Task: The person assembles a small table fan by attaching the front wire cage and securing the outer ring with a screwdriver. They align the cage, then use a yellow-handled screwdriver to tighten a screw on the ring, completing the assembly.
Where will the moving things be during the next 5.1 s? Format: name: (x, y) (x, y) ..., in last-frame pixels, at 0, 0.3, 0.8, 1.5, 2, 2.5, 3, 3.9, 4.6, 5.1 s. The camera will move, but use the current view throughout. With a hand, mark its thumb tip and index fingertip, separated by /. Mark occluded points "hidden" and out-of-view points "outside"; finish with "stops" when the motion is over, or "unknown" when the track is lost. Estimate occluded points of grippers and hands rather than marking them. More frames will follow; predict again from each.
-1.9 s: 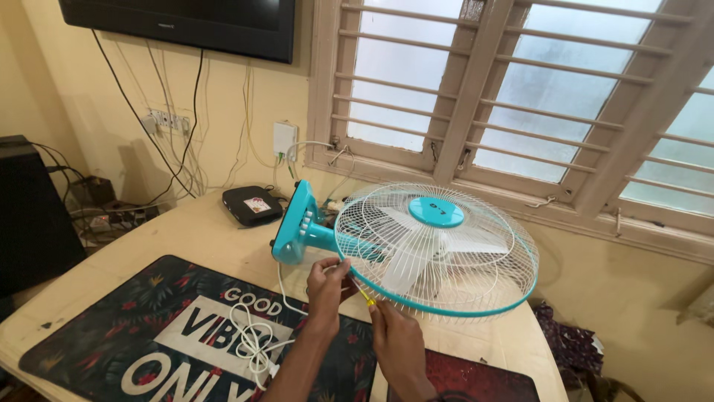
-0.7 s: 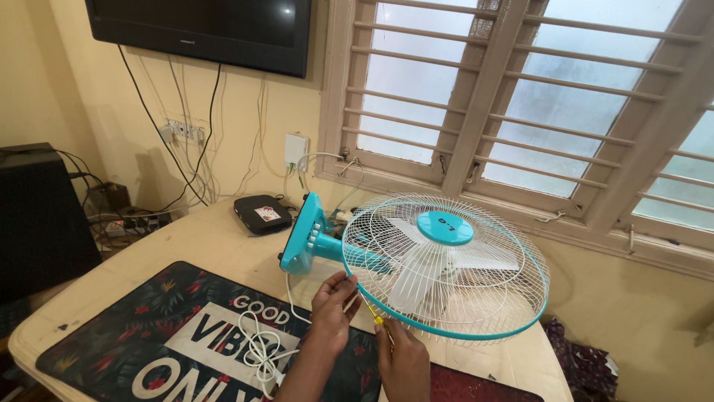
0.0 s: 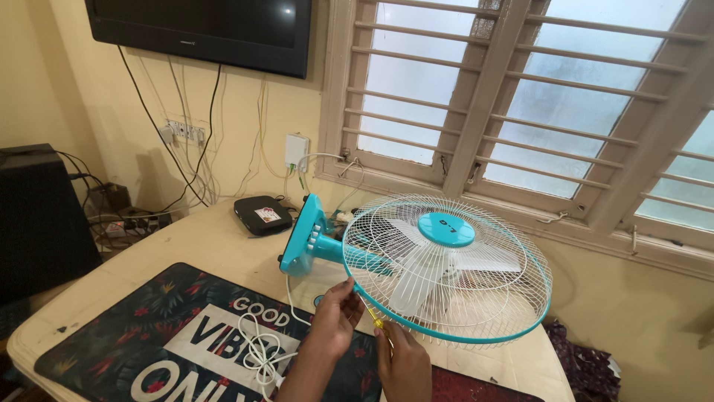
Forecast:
right hand: (379, 331)/(384, 324) (380, 331)/(384, 322) (380, 327)/(384, 326) (382, 323)/(368, 337) (374, 329)/(376, 330) (375, 327)/(382, 326) (374, 325)/(382, 313) (377, 316)/(380, 320) (379, 320)/(365, 327) (387, 336)/(394, 320)

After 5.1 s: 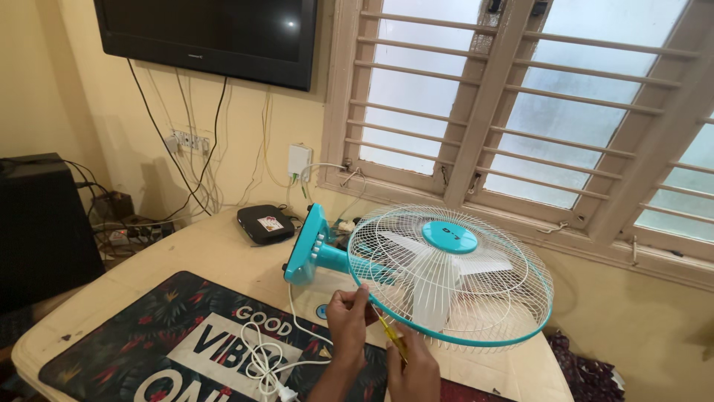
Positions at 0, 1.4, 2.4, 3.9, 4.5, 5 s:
yellow-handled screwdriver: (389, 332) (376, 339) (386, 336) (371, 339) (377, 339) (379, 329)
right hand: (391, 347)/(398, 330) (389, 340)/(377, 345) (386, 347)/(393, 336) (376, 341)/(378, 344) (382, 340)/(384, 339) (381, 341)/(385, 327)

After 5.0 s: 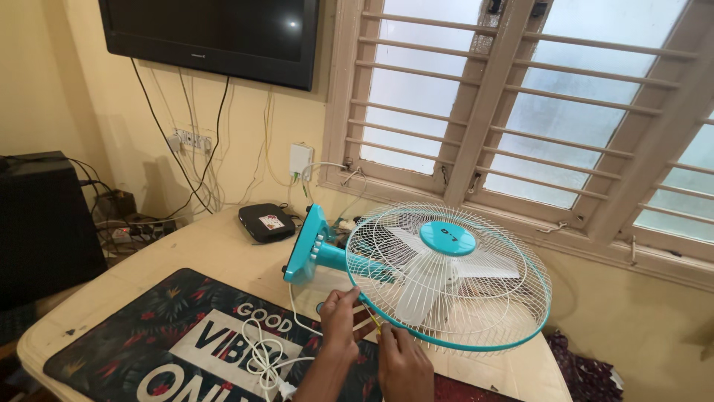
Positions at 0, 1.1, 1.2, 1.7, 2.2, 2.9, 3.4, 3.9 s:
right hand: (380, 338)/(384, 324) (385, 330)/(371, 336) (386, 328)/(371, 335) (382, 344)/(383, 336) (385, 342)/(387, 333) (390, 343)/(391, 319) stops

